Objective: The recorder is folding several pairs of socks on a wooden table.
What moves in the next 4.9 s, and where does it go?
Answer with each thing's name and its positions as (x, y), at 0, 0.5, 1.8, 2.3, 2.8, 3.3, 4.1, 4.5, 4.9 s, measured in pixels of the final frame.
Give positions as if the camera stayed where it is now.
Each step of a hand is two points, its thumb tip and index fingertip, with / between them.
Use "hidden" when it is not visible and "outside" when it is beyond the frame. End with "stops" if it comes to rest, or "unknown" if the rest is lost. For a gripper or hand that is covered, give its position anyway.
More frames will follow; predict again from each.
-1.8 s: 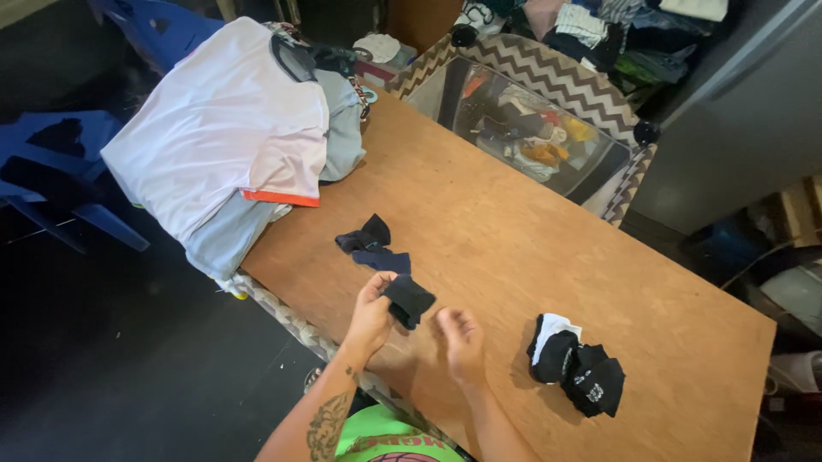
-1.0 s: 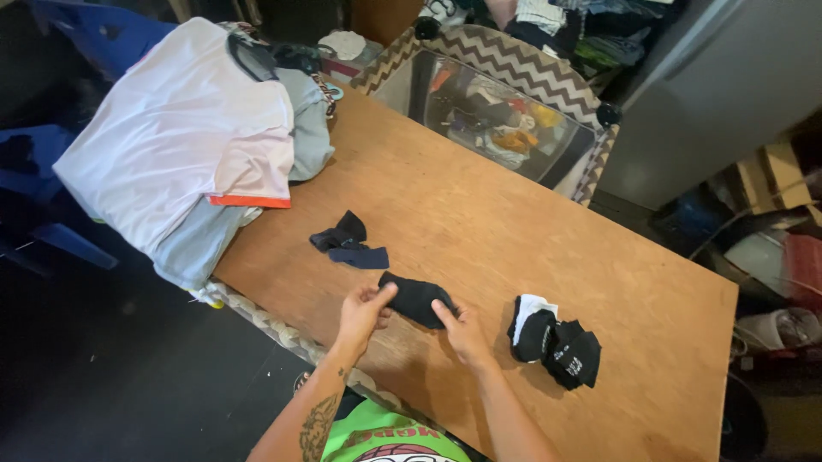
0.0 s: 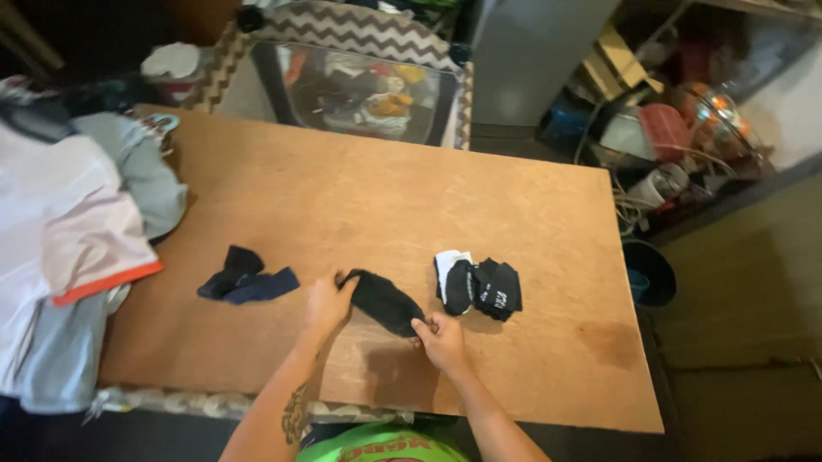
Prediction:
black socks with white lettering: (384, 302) (432, 296) (393, 289) (395, 287) (383, 288) (384, 286) (408, 306) (487, 295) (493, 298)
left hand: (355, 277)/(342, 280) (426, 252)/(429, 246) (388, 284)/(385, 275) (390, 278)/(384, 271) (376, 302)/(377, 276) (377, 296)/(369, 273) (399, 301)/(393, 283) (478, 291)/(475, 277) (486, 293)/(475, 275)
right hand: (414, 321)/(415, 329) (441, 340)/(440, 344) (402, 285)/(406, 287) (407, 289)/(418, 267) (377, 315)/(382, 278) (383, 312)/(387, 273) (418, 302)/(421, 294) (503, 289)/(507, 276) (507, 294)/(516, 285)

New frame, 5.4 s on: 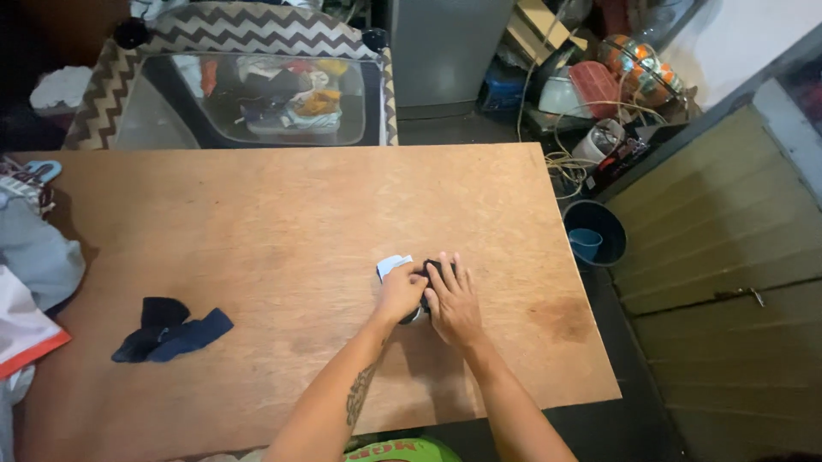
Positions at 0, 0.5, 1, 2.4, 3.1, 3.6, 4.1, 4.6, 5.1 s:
navy blue sock: (193, 335) (193, 335) (201, 322) (253, 330) (277, 315) (283, 348) (280, 336) (274, 345) (264, 344)
left hand: (426, 279)/(425, 267) (304, 280)/(300, 275) (218, 323)/(208, 313) (277, 328)/(267, 326) (286, 319)/(289, 314) (276, 313)/(284, 320) (277, 327)/(269, 315) (278, 331)/(277, 325) (269, 329)/(274, 314)
right hand: (429, 290)/(429, 265) (425, 295)/(428, 265) (419, 290)/(438, 258) (289, 313)/(289, 318) (302, 315)/(302, 317) (306, 319)/(310, 327) (305, 318)/(308, 312) (297, 329)/(292, 319) (286, 338)/(286, 323)

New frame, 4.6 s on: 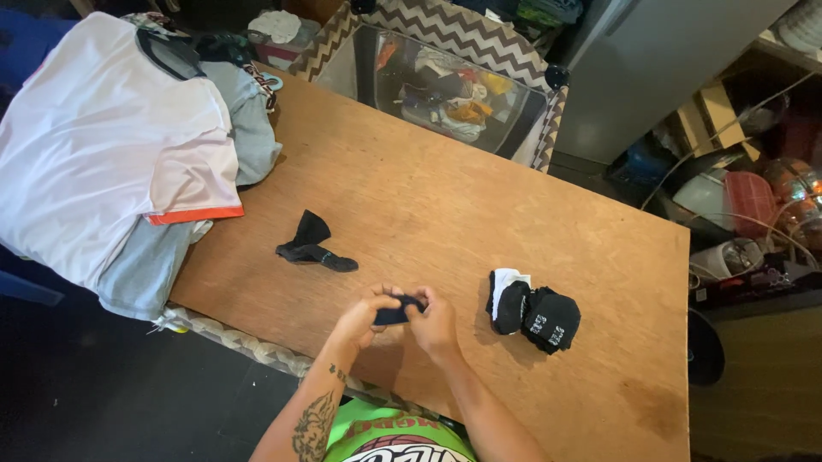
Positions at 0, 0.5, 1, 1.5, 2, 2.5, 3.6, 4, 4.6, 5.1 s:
navy blue sock: (398, 309) (395, 303) (410, 304) (412, 304) (401, 315) (414, 313) (432, 301) (507, 298) (569, 305) (559, 279)
left hand: (394, 300)/(396, 294) (385, 294)/(393, 285) (404, 307)/(401, 303) (397, 305)/(396, 294) (400, 305)/(406, 309) (397, 297)/(412, 321) (394, 293)/(386, 284) (466, 279)/(465, 259) (521, 295)/(521, 280) (450, 253)/(449, 252)
right hand: (408, 307)/(408, 296) (406, 309)/(410, 297) (417, 300)/(421, 299) (425, 302)/(435, 299) (417, 302)/(422, 289) (432, 300)/(420, 304) (448, 315)/(446, 317) (484, 341)/(484, 345) (501, 361)/(502, 372) (477, 315)/(501, 291)

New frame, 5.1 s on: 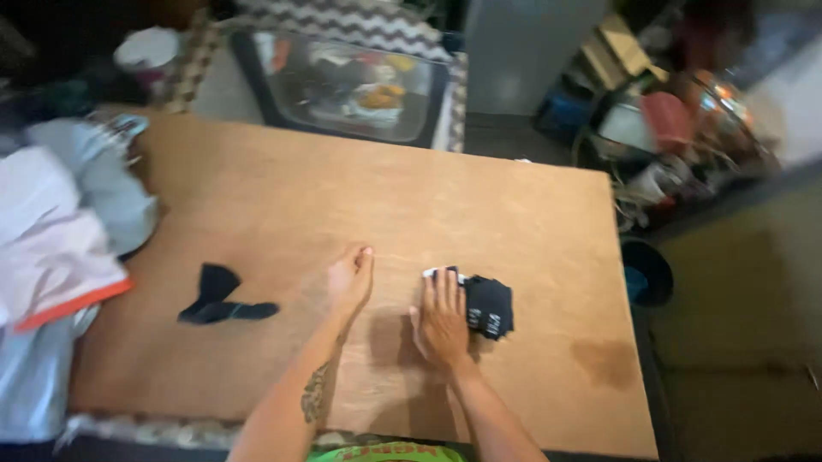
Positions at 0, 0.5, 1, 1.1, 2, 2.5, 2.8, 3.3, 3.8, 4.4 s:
navy blue sock: (446, 276) (436, 305) stops
black sock with green stripe: (216, 303) (220, 304) (307, 324) (332, 332) (334, 326) (337, 317) (348, 311) (363, 327) (374, 342) (369, 385)
left hand: (369, 250)/(368, 248) (219, 318)/(219, 293) (291, 341)/(306, 331) (316, 350)/(329, 347) (292, 314)/(296, 296) (325, 304)/(329, 291) (343, 310)/(344, 298) (350, 323)/(347, 309) (368, 339)/(370, 316) (367, 379)/(376, 360)
right hand: (411, 306)/(429, 274) (409, 301)/(425, 269) (382, 291)/(387, 286) (377, 287)/(369, 301) (368, 304)/(369, 309) (364, 316)/(357, 319) (342, 324)/(356, 307) (383, 319)/(381, 310) (399, 323)/(412, 334) (397, 377)/(399, 367)

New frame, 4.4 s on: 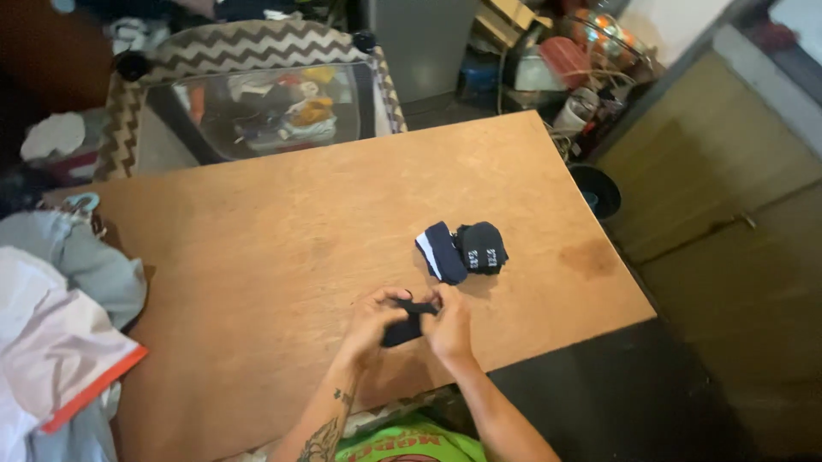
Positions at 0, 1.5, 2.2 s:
black sock with green stripe: (407, 322) (421, 331) (411, 332)
left hand: (404, 315)/(406, 298) (418, 339)/(423, 317) (408, 324)/(410, 305)
right hand: (428, 310)/(427, 300) (442, 323)/(436, 303) (421, 333)/(422, 306)

